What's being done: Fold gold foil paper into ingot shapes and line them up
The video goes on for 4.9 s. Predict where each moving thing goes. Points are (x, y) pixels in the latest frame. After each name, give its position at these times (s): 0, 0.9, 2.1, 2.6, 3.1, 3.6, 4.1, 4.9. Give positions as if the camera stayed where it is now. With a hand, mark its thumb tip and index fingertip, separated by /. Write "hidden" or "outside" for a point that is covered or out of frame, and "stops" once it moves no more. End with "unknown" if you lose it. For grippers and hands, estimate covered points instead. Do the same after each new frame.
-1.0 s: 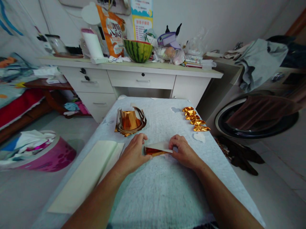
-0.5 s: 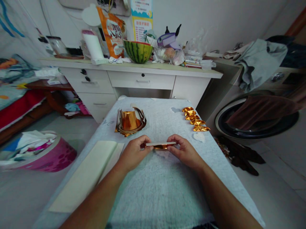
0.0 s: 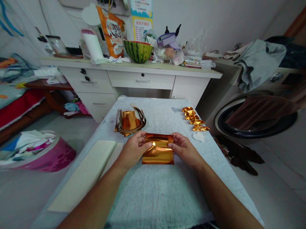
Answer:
gold foil paper sheet with pale backing: (158, 149) (160, 144) (161, 153) (158, 147) (158, 151) (160, 154) (161, 157) (164, 157)
left hand: (153, 143)/(151, 137) (154, 140)/(155, 136) (158, 153)/(154, 130) (153, 143)/(146, 128) (150, 145)/(152, 143) (150, 149)/(154, 140) (153, 156)/(162, 155) (155, 159)/(165, 155)
right hand: (168, 144)/(168, 141) (170, 145)/(170, 144) (167, 142)/(166, 143) (170, 138)/(173, 139) (169, 146)/(164, 143) (171, 148)/(164, 144) (170, 150)/(164, 146) (178, 167)/(170, 156)

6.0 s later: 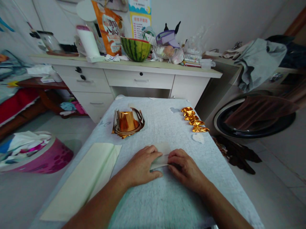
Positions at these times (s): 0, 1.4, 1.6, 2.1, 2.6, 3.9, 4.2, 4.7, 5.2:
gold foil paper sheet with pale backing: (162, 157) (161, 155) (161, 155) (160, 155) (159, 155) (158, 153) (158, 153) (158, 151) (159, 148)
left hand: (161, 176)/(165, 157) (153, 155)/(152, 157) (153, 155)/(152, 157) (152, 155)/(155, 154) (151, 155)/(157, 151) (151, 154)/(148, 150) (151, 155)/(150, 153) (153, 153)/(150, 156) (155, 151)/(154, 150)
right hand: (171, 167)/(167, 167) (170, 156)/(171, 147) (170, 156)/(172, 146) (169, 155)/(171, 145) (168, 154)/(169, 149) (167, 155)/(169, 152) (167, 155)/(167, 150) (169, 153)/(169, 151) (169, 150)/(169, 152)

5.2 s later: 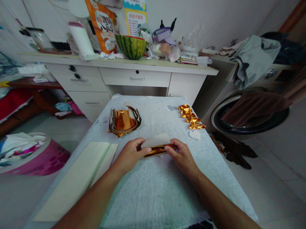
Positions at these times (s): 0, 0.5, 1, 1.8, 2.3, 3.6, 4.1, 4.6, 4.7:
left hand: (151, 148)/(151, 147) (151, 146)/(150, 147) (150, 147)/(150, 147) (150, 148)/(149, 150) (150, 147)/(147, 151) (147, 150)/(146, 153) (146, 149)/(146, 143) (150, 152)/(153, 152) (150, 152)/(153, 152)
right hand: (165, 147)/(166, 149) (167, 145)/(168, 147) (168, 143)/(167, 147) (167, 144)/(169, 150) (167, 145)/(169, 150) (168, 148)/(166, 142) (167, 147)/(164, 147) (160, 150)/(162, 151) (157, 151)/(162, 151)

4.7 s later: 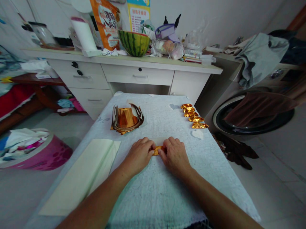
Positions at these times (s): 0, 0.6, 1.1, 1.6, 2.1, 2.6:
left hand: (153, 151)/(155, 151) (149, 153)/(154, 151) (146, 154)/(155, 151) (146, 155)/(158, 149) (155, 158)/(158, 150) (154, 151)/(156, 151)
right hand: (159, 149)/(164, 149) (157, 152)/(164, 148) (169, 151)/(167, 143) (177, 152)/(173, 141) (170, 154)/(165, 150) (169, 153)/(167, 151)

